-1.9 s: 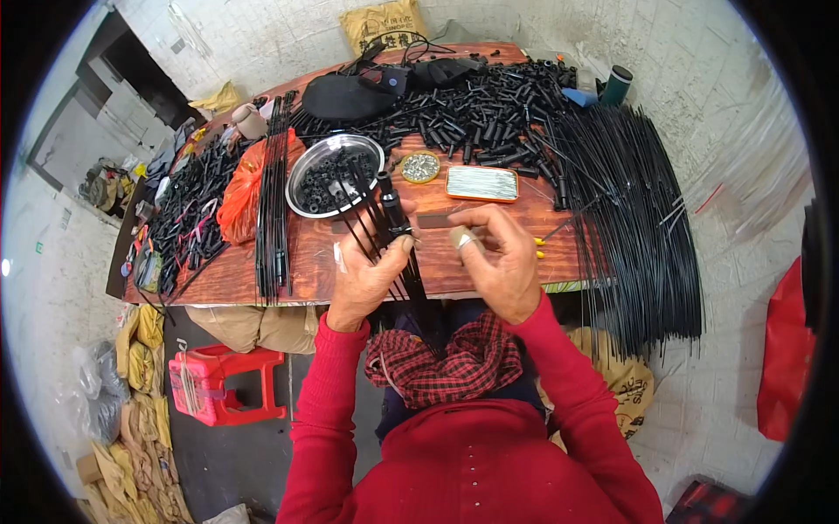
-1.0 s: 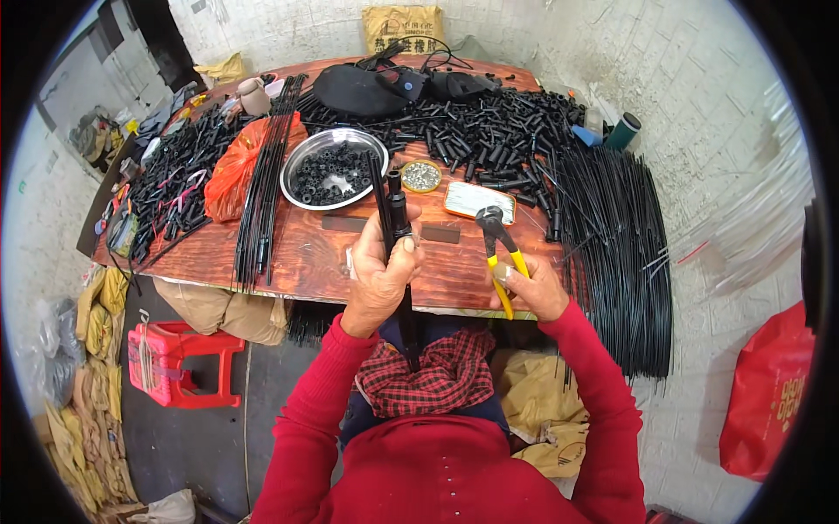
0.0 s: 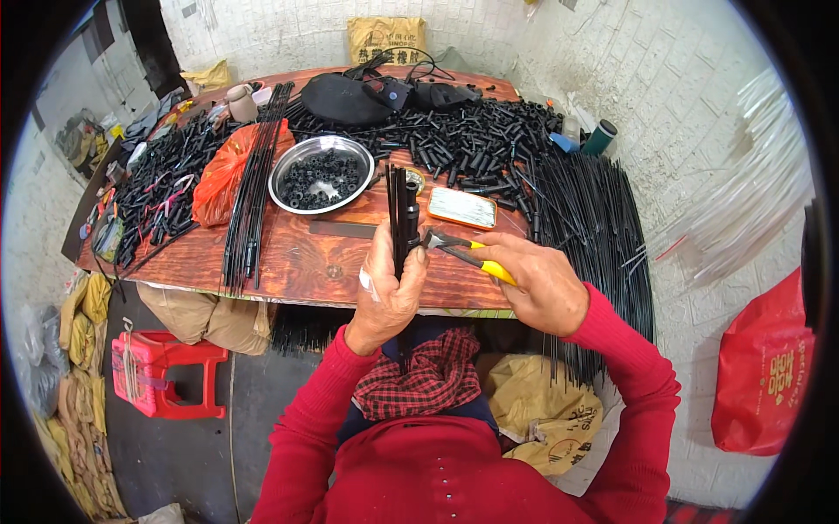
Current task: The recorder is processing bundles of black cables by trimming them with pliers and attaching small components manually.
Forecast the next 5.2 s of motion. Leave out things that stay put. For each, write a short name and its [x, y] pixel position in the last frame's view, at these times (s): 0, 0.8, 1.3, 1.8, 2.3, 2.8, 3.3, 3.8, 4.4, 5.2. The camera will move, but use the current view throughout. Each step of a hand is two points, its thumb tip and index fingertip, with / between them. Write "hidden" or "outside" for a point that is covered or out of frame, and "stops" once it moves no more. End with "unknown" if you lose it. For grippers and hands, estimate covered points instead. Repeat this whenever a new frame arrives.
black umbrella rib bundle with plastic runner: [401, 252] [400, 251] [395, 256] [382, 270] [374, 281] [379, 287] [373, 272] [370, 274] [376, 282] [380, 276]
yellow-handled pliers: [475, 255] [475, 254] [473, 256] [469, 270] [468, 296] [450, 323] [434, 313] [450, 292] [455, 314] [467, 291]
left hand: [418, 250]/[412, 223] [415, 256]/[412, 228] [413, 261]/[410, 231] [413, 274]/[415, 245] [408, 283]/[409, 254] [402, 294]/[405, 268] [386, 273]/[389, 252] [393, 272]/[399, 254] [408, 290]/[415, 266] [405, 282]/[414, 257]
right hand: [507, 280]/[478, 252] [497, 274]/[493, 251] [491, 275]/[506, 256] [481, 287]/[498, 272] [471, 298]/[479, 332] [451, 317]/[476, 343] [434, 311]/[455, 334] [462, 311]/[449, 295] [474, 293]/[460, 358] [491, 318]/[473, 298]

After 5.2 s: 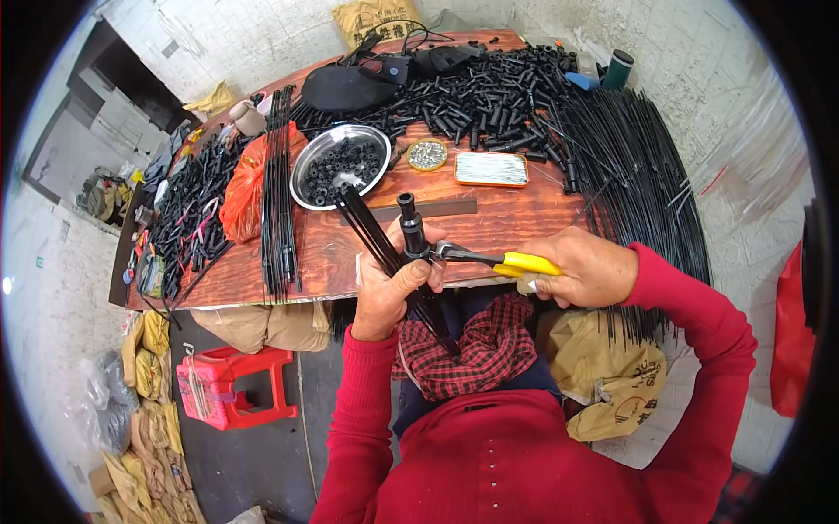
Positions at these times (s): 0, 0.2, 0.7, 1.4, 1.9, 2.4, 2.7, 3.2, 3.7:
black umbrella rib bundle with plastic runner: [405, 262] [409, 260] [408, 261] [403, 263] [400, 260] [402, 263] [400, 259] [391, 256] [389, 253]
yellow-handled pliers: [499, 262] [501, 266] [499, 269] [490, 267] [481, 281] [479, 285] [479, 282] [481, 259] [430, 221]
left hand: [430, 266]/[438, 235] [434, 262]/[445, 236] [431, 265]/[446, 231] [421, 262]/[432, 227] [409, 271]/[435, 234] [408, 269]/[433, 234] [405, 261]/[425, 222] [405, 259]/[407, 205] [398, 248]/[390, 213]
right hand: [532, 287]/[510, 267] [530, 292]/[509, 291] [528, 289]/[502, 292] [512, 285]/[500, 296] [488, 294]/[495, 319] [489, 294]/[495, 330] [493, 291]/[488, 324] [498, 277]/[483, 271] [434, 270]/[437, 224]

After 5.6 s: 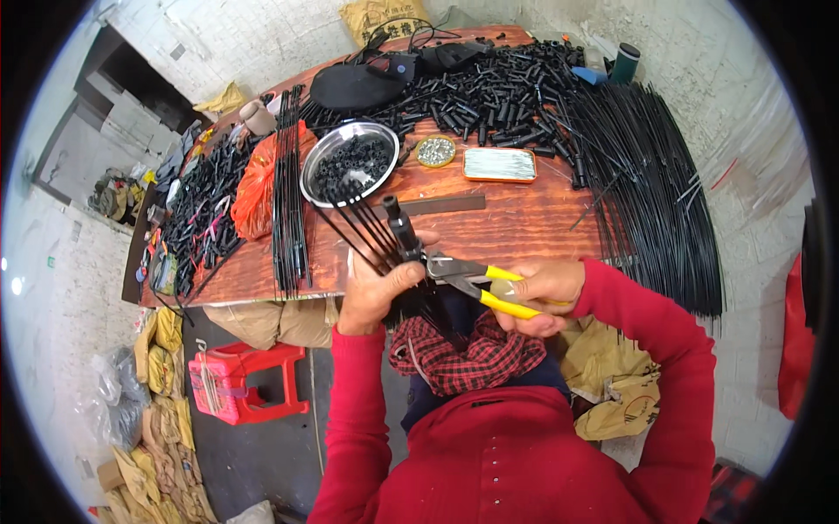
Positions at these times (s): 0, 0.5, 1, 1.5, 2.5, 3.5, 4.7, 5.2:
black umbrella rib bundle with plastic runner: [401, 259] [399, 253] [395, 255] [403, 262] [413, 264] [397, 254] [397, 242] [398, 236]
yellow-handled pliers: [485, 283] [488, 256] [482, 254] [488, 280] [505, 266] [477, 264] [477, 265] [487, 245]
left hand: [427, 266]/[421, 226] [426, 256]/[417, 223] [424, 256]/[417, 230] [428, 270]/[427, 238] [438, 262]/[435, 235] [412, 252]/[411, 223] [383, 235]/[403, 197] [387, 230]/[410, 200]
right hand: [504, 288]/[512, 319] [519, 286]/[505, 234] [518, 284]/[515, 247] [518, 256]/[513, 320] [530, 279]/[517, 286] [502, 277]/[492, 285] [496, 279]/[483, 290] [494, 271]/[478, 266]

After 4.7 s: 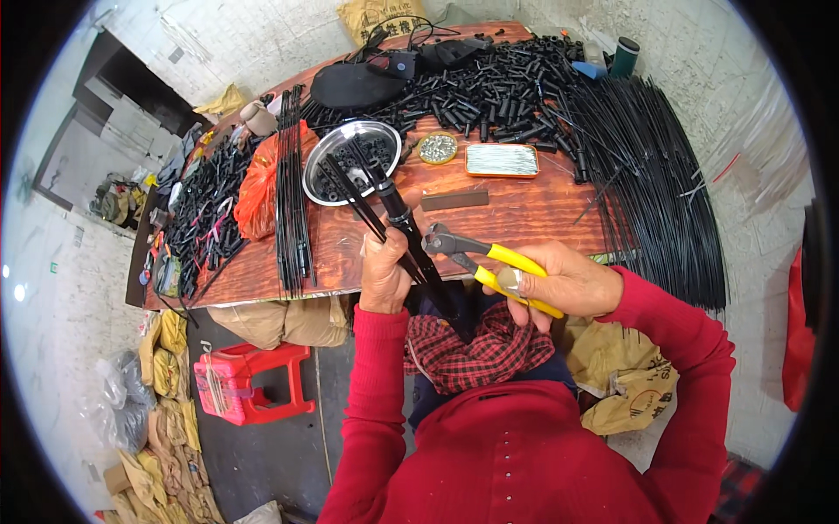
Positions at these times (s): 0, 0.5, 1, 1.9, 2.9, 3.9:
black umbrella rib bundle with plastic runner: [405, 240] [406, 234] [377, 245] [362, 222] [358, 217] [406, 231]
yellow-handled pliers: [485, 262] [495, 242] [478, 270] [431, 142] [440, 131] [462, 180]
left hand: [392, 232]/[411, 195] [396, 227]/[418, 198] [359, 230]/[377, 205] [346, 212]/[369, 199] [345, 209]/[372, 196] [427, 223]/[427, 204]
right hand: [504, 276]/[491, 287] [503, 268]/[486, 264] [478, 305]/[484, 293] [436, 151]/[442, 138] [440, 144]/[443, 134] [445, 207]/[442, 198]

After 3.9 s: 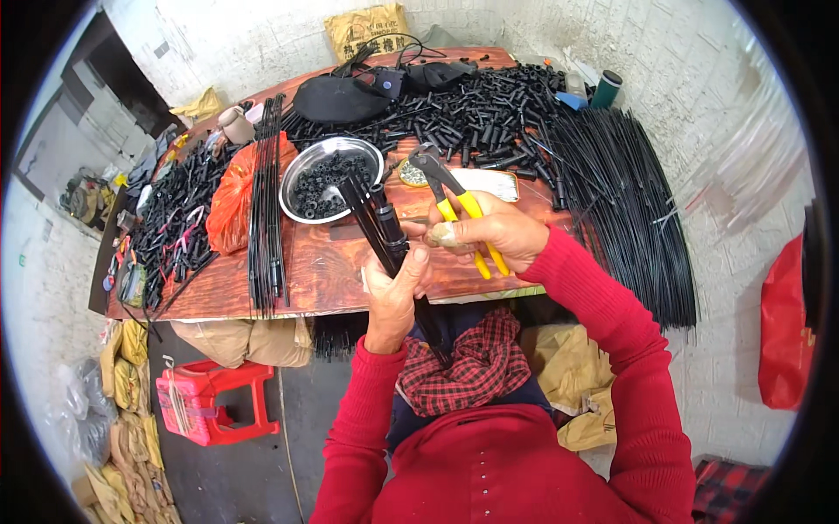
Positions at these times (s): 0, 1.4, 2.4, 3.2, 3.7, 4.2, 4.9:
black umbrella rib bundle with plastic runner: [396, 255] [396, 255] [393, 271] [402, 276] [391, 276] [392, 279] [387, 286]
yellow-handled pliers: [456, 207] [467, 217] [487, 266] [482, 276] [473, 285] [458, 295] [439, 356]
left hand: [419, 248]/[417, 229] [409, 252]/[410, 227] [428, 269]/[410, 226] [439, 284]/[430, 248] [426, 291]/[419, 250] [420, 291]/[415, 246] [411, 323]/[421, 274]
right hand: [440, 233]/[435, 224] [431, 240]/[436, 225] [478, 282]/[470, 271] [486, 298]/[473, 299] [456, 300]/[465, 317] [442, 302]/[444, 324] [441, 340]/[441, 367]

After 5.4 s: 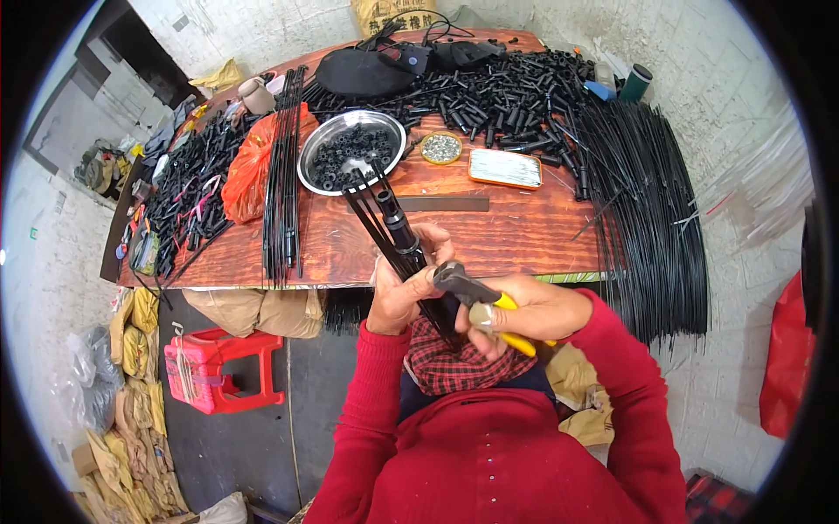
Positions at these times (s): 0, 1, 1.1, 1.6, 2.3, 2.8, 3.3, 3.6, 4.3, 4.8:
black umbrella rib bundle with plastic runner: [408, 257] [427, 254] [422, 253] [423, 250] [437, 239] [438, 238] [438, 238] [438, 240] [431, 237] [430, 239]
yellow-handled pliers: [493, 309] [506, 262] [509, 262] [491, 272] [502, 224] [501, 225] [500, 222] [501, 226] [499, 240] [482, 271]
left hand: [442, 272]/[437, 230] [463, 264]/[458, 230] [456, 265]/[451, 226] [457, 271]/[449, 215] [447, 243]/[452, 206] [453, 242]/[452, 207] [452, 240]/[450, 205] [454, 240]/[449, 205] [450, 235]/[444, 204] [468, 242]/[448, 207]
right hand: [475, 315]/[466, 330] [501, 281]/[489, 286] [503, 281]/[492, 284] [481, 274]/[480, 256] [474, 224]/[465, 228] [471, 226]/[464, 228] [470, 225]/[463, 221] [469, 226]/[463, 221] [477, 245]/[477, 225] [495, 256]/[488, 242]

